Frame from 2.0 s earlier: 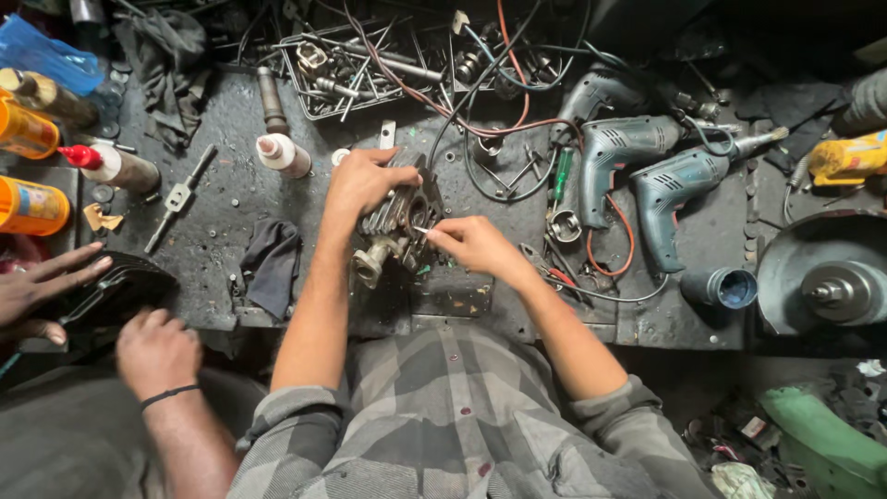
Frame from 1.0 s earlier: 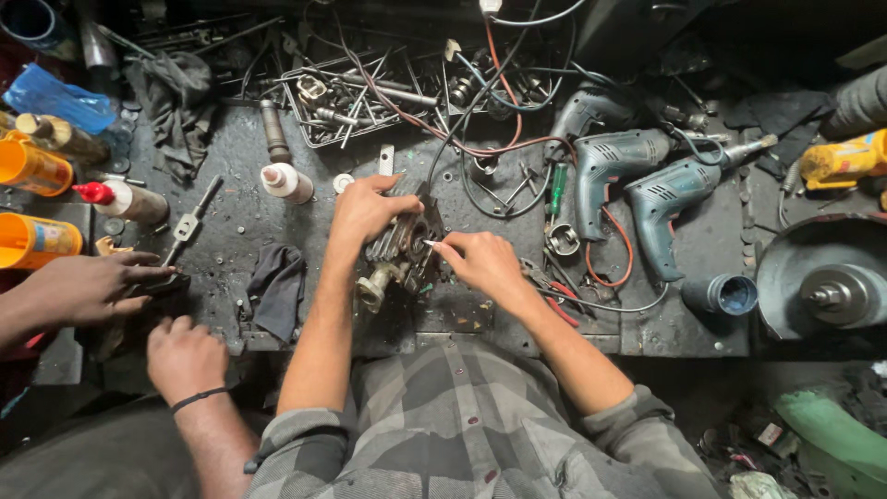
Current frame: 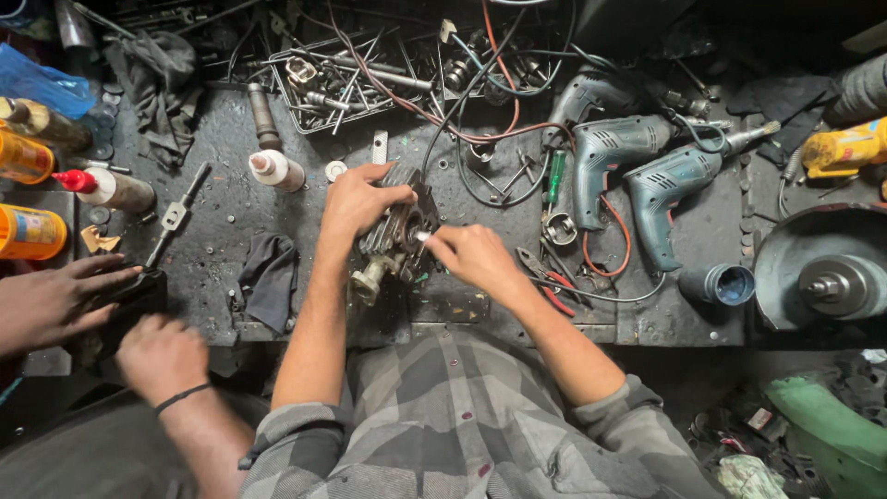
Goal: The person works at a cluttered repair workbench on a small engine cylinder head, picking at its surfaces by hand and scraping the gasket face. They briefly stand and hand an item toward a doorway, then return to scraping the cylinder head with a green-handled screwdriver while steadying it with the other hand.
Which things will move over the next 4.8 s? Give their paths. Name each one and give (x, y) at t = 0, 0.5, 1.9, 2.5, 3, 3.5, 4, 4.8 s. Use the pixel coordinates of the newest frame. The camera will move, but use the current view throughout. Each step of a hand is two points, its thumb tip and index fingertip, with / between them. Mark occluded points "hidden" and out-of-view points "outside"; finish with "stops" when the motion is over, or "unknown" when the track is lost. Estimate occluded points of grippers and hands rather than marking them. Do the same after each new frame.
right hand: (428, 238)/(438, 242) (435, 237)/(445, 238) (441, 246)/(449, 249) (440, 244)/(447, 245) (436, 243)/(447, 244) (440, 240)/(450, 243) (430, 255)/(441, 261) (433, 244)/(441, 249)

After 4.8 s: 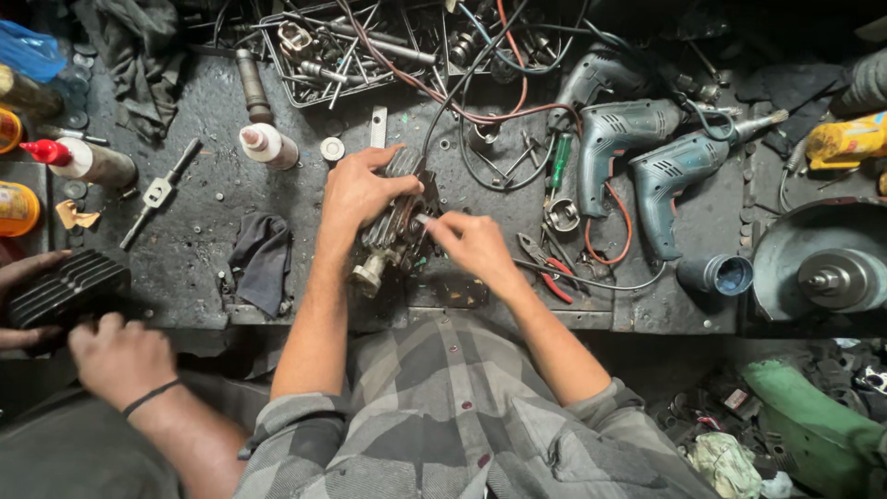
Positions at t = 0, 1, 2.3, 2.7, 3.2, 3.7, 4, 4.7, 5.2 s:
small flat metal scraper blade: (424, 219) (420, 236) (411, 255) (419, 232) (423, 219) (425, 213) stops
left hand: (417, 188)/(401, 148) (414, 194)/(402, 155) (417, 189)/(403, 151) (416, 189)/(405, 156) (415, 179)/(398, 146) (413, 183)/(388, 146) (413, 174)/(386, 138) stops
right hand: (432, 223)/(440, 227) (423, 241)/(437, 244) (417, 262)/(429, 267) (424, 235)/(437, 237) (426, 225)/(439, 230) (425, 220)/(438, 222) (426, 213)/(440, 223) (432, 216)/(445, 224) (430, 214)/(447, 225)

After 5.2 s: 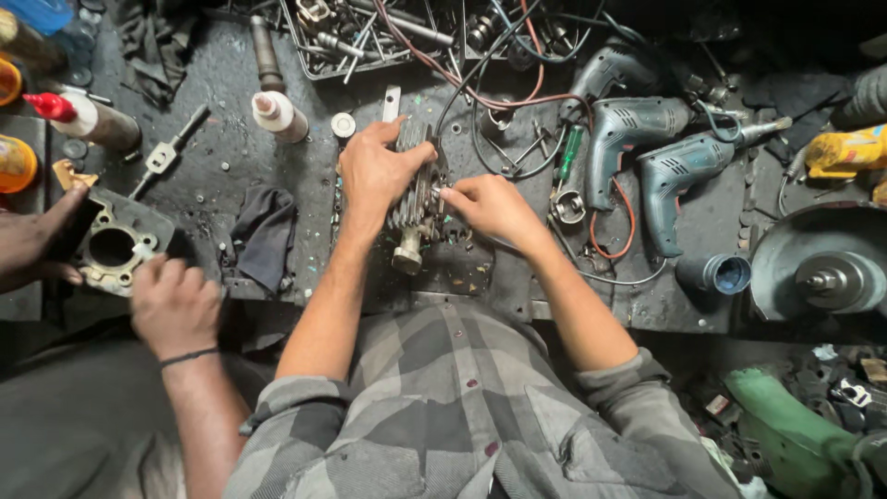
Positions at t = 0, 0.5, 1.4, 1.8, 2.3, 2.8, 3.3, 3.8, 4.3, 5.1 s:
finned metal engine cylinder head: (414, 193) (412, 190) (400, 192) (400, 177) (406, 182) (401, 206) (402, 209) (402, 202) (404, 193) (402, 182)
small flat metal scraper blade: (441, 193) (444, 197) (433, 194) (431, 180) (432, 185) (425, 219) (424, 215) hidden hidden (432, 187)
left hand: (430, 151)/(400, 116) (432, 150)/(410, 121) (441, 131)/(418, 116) (361, 173)/(354, 120) (396, 172)/(379, 139) (393, 184)/(378, 168) (393, 183)/(376, 175) (399, 177)/(378, 170) (401, 160)/(385, 142) (396, 135)/(378, 128)
right hand: (441, 197)/(456, 210) (450, 201)/(457, 202) (438, 200)/(447, 203) (440, 186)/(446, 189) (438, 192)/(446, 195) (430, 224)/(439, 226) (430, 217)/(444, 222) (437, 205)/(466, 209) (402, 304)/(435, 289) (437, 191)/(455, 200)

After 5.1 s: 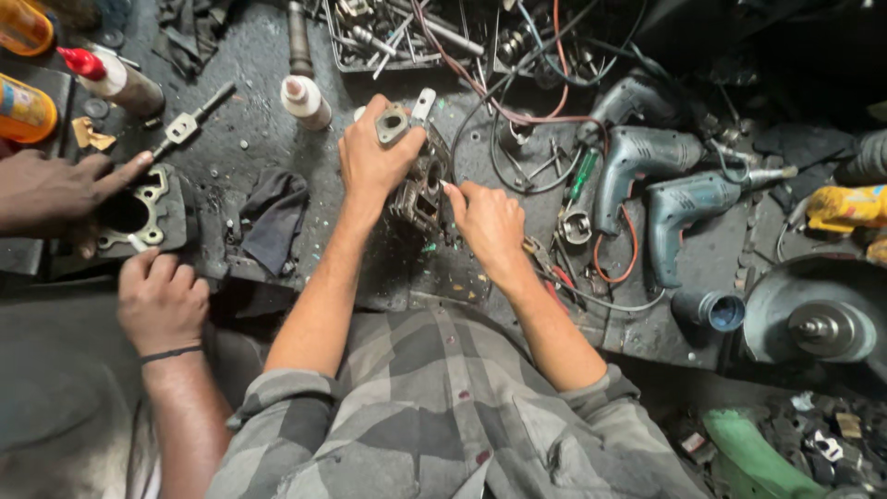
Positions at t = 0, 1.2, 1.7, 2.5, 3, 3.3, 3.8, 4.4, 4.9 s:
finned metal engine cylinder head: (416, 173) (412, 171) (383, 186) (372, 181) (372, 175) (374, 175) (372, 182) (373, 173) (372, 172)
small flat metal scraper blade: (443, 183) hidden (470, 226) (402, 198) (403, 193) (408, 196) (406, 199) (405, 190) (408, 177)
left hand: (416, 127)/(400, 118) (426, 113)/(404, 101) (426, 137)/(407, 107) (391, 139)/(386, 114) (396, 132)/(393, 117) (398, 145)/(396, 130) (400, 157)/(398, 140) (401, 134)/(397, 121) (402, 133)/(398, 120)
right hand: (448, 187)/(464, 199) (439, 239)/(455, 236) (477, 236)/(468, 236) (410, 202)/(410, 203) (413, 194)/(414, 197) (414, 201)/(416, 201) (417, 204)/(419, 199) (415, 188)/(419, 185) (418, 184)/(423, 181)

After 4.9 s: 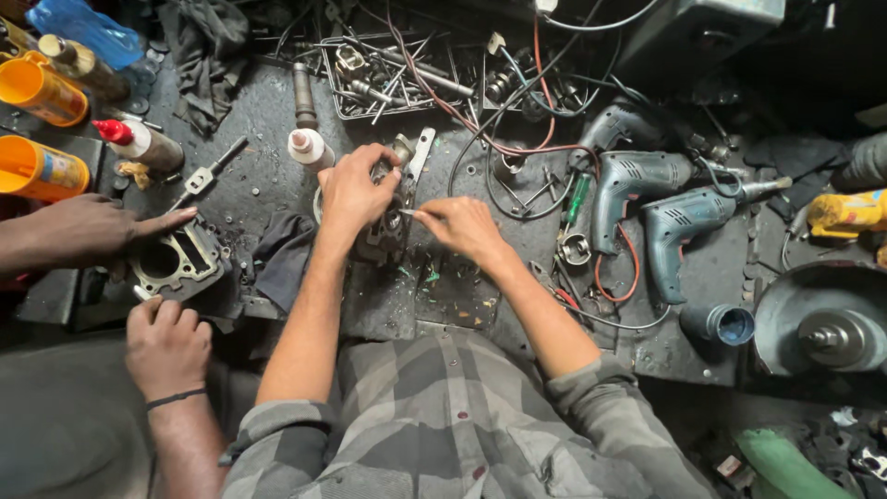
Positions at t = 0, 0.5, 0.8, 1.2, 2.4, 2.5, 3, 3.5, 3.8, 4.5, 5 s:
right hand: (417, 218)/(422, 215) (411, 223)/(423, 223) (414, 220)/(425, 219) (419, 215)/(425, 212) (412, 221)/(416, 220) (411, 222)/(415, 221) (414, 220)/(426, 226) (404, 210)/(405, 224) (417, 215)/(423, 216) (409, 212)/(415, 218) (406, 216)/(413, 229)

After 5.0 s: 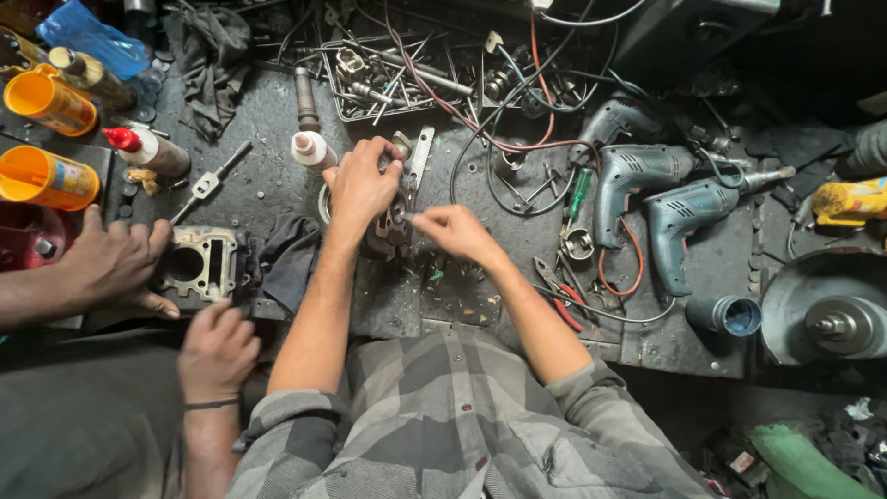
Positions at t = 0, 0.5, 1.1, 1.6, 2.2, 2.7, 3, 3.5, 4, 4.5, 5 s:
finned metal engine cylinder head: (377, 207) (377, 207) (375, 208) (373, 209) (374, 208) (375, 213) (374, 214) (371, 202) (374, 221) (424, 252) (448, 264)
small flat metal scraper blade: (410, 218) (406, 217) (401, 221) (401, 219) (406, 229) (406, 220) (408, 225) (438, 237) (448, 255) (459, 255) (471, 255)
left hand: (399, 162)/(395, 154) (401, 164)/(397, 155) (399, 166)/(395, 157) (395, 167)/(391, 159) (397, 167)/(393, 157) (393, 173)/(389, 164) (393, 174)/(388, 165) (398, 188)/(365, 152) (384, 224)/(353, 179) (401, 239)/(380, 203) (433, 237)/(443, 197)
right hand: (409, 216)/(417, 229) (410, 211)/(414, 222) (407, 216)/(418, 231) (407, 224)/(412, 236) (412, 225)/(420, 235) (414, 226)/(424, 228) (413, 228)/(427, 231) (442, 239)/(445, 250) (448, 256)/(455, 259) (495, 239)/(503, 233) (475, 260)/(480, 253)

